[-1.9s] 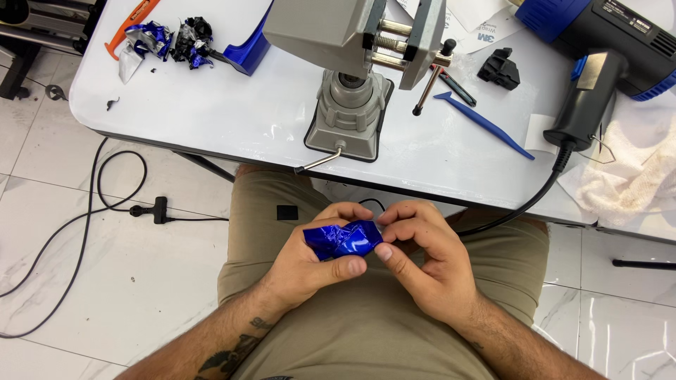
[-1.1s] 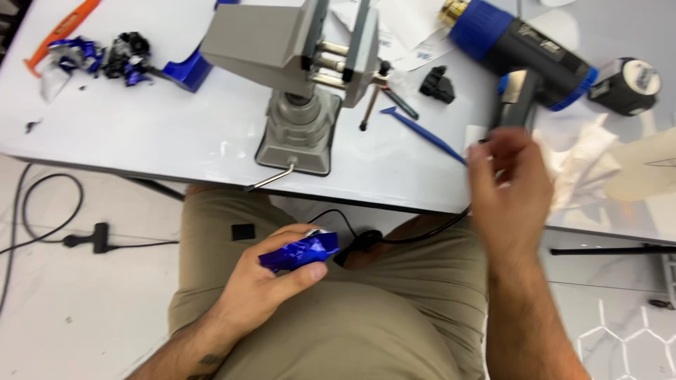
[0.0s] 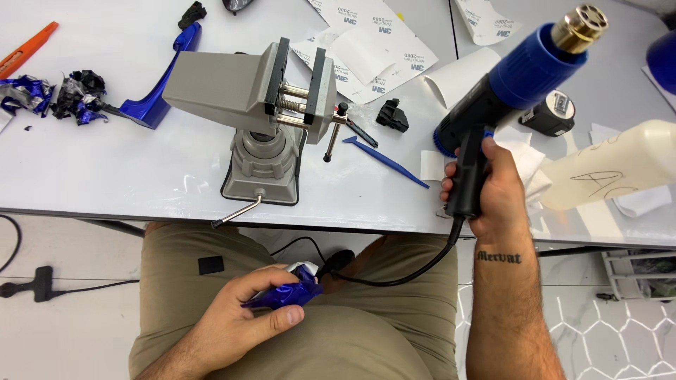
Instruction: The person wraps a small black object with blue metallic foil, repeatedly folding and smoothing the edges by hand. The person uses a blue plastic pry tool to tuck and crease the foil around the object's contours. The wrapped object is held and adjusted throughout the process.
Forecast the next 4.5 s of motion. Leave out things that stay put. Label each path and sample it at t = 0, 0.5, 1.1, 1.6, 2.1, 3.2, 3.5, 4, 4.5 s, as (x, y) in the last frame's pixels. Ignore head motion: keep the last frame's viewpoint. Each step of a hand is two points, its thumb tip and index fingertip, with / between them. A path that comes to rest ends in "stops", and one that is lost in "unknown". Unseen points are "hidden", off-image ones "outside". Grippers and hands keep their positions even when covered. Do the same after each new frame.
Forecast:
small black part wrapped in blue foil: (287, 291) (292, 290) (297, 267) (442, 240) outside outside (614, 65) (354, 315) (337, 318)
blue and black heat gun: (491, 103) (483, 104) (469, 127) stops
left hand: (299, 313)/(301, 287) (303, 315)/(303, 292) (311, 293)/(311, 258) (442, 283)/(446, 247) outside outside (608, 107)/(612, 65) (373, 350)/(370, 321) (358, 346)/(356, 326)
right hand: (490, 140)/(459, 155) (482, 123)/(455, 148) (490, 137)/(489, 149) (485, 266)/(477, 238) outside outside (630, 107)/(661, 80) (397, 334)/(397, 325) (368, 315)/(374, 320)

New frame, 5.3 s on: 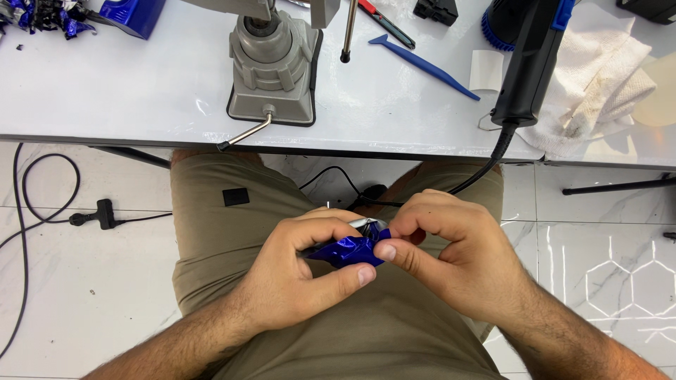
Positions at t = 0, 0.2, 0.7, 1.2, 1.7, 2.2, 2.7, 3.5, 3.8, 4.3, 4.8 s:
small black part wrapped in blue foil: (352, 246) (345, 247) (353, 257) (356, 259) (354, 258) (357, 259) (358, 257) (361, 258) (364, 261) (377, 247) (386, 261)
left hand: (374, 272)/(369, 254) (376, 268)/(360, 258) (370, 288)/(364, 261) (376, 290)/(370, 264) (378, 288)/(370, 265) (381, 291)/(368, 270) (382, 286)/(376, 267) (385, 285)/(378, 266) (386, 287)/(378, 270) (400, 280)/(392, 258) (390, 294)/(383, 270)
right hand: (378, 248)/(390, 250) (371, 250)/(383, 251) (393, 281)/(385, 262) (384, 262)/(398, 268) (375, 264)/(387, 264) (391, 251)/(373, 231) (382, 246)/(384, 255) (382, 251)/(387, 258) (383, 245)/(386, 256) (408, 238)/(404, 240) (437, 257)/(414, 255)

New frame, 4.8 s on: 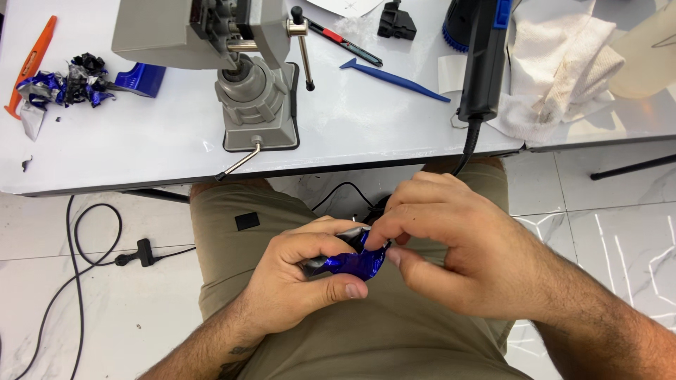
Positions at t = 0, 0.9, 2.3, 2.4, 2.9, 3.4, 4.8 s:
small black part wrapped in blue foil: (354, 259) (347, 256) (345, 258) (342, 259) (337, 261) (338, 252) (350, 257)
right hand: (393, 249)/(371, 250) (368, 257)/(376, 257) (380, 259)/(373, 263) (378, 257)/(374, 262) (372, 260)/(370, 261) (374, 269)/(373, 266) (405, 213)/(385, 203)

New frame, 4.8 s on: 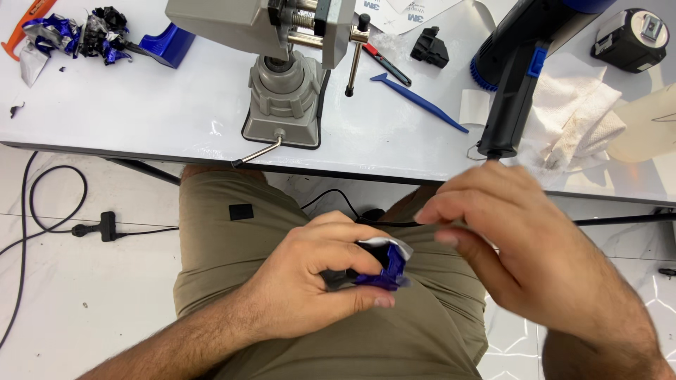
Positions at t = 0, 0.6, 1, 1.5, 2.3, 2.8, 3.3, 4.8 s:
small black part wrapped in blue foil: (377, 266) (491, 165) outside outside (500, 178) (441, 199) (438, 196) (447, 215)
left hand: (395, 304)/(387, 280) (517, 180)/(478, 187) unknown
right hand: (444, 232)/(424, 219) (567, 193)/(534, 186) outside outside (553, 210)/(554, 196) (466, 208)/(489, 198) (454, 197)/(474, 191) (481, 261)/(462, 163)

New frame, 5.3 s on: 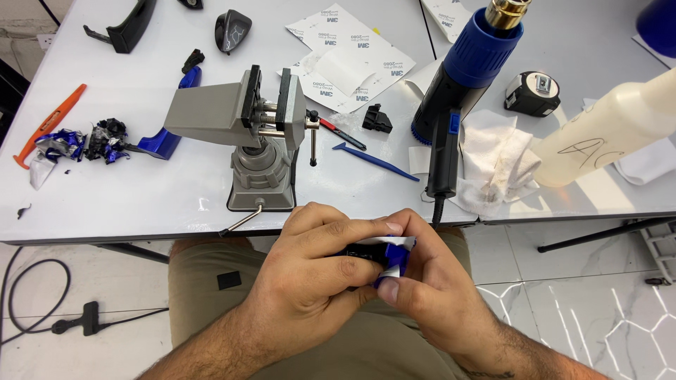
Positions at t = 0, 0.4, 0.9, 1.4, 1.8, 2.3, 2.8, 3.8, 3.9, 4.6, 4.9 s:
small black part wrapped in blue foil: (382, 256) (378, 253) (373, 253) (367, 252) (371, 249) (366, 249) (368, 255) (370, 251) (371, 251) (371, 249) (376, 241)
left hand: (372, 266)/(382, 276) (397, 280)/(382, 273) (348, 271)/(366, 240) (343, 267)/(346, 272) (360, 278)/(352, 252) (339, 246)/(343, 250) (343, 247)/(344, 249) (338, 257)/(343, 255) (341, 252)/(346, 253) (353, 245)/(365, 221) (358, 247)/(352, 224)
right hand: (382, 281)/(385, 251) (393, 294)/(364, 224) (377, 279)/(357, 229) (379, 281)/(358, 230) (365, 277)/(367, 223) (354, 276)/(365, 248) (356, 287)/(371, 263) (356, 280)/(365, 223) (357, 281)/(365, 226) (364, 278)/(371, 218) (376, 270)/(384, 211)

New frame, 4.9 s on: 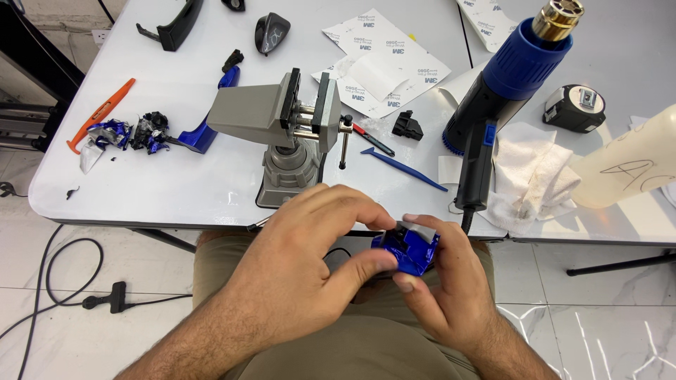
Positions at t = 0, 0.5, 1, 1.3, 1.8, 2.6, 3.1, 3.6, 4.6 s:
small black part wrapped in blue foil: (408, 248) (417, 241) (462, 210) outside outside (632, 44) (569, 86) (552, 106) (414, 232)
left hand: (392, 253)/(387, 229) (390, 243)/(396, 245) (421, 236)/(429, 235) outside outside (615, 35)/(610, 42) (567, 51)/(547, 61) (542, 75)/(525, 83) (410, 240)/(396, 241)
right hand: (404, 277)/(415, 218) (410, 268)/(423, 226) (449, 237)/(477, 188) outside outside (582, 92)/(638, 27) (542, 126)/(586, 64) (529, 151)/(556, 90) (419, 267)/(406, 200)

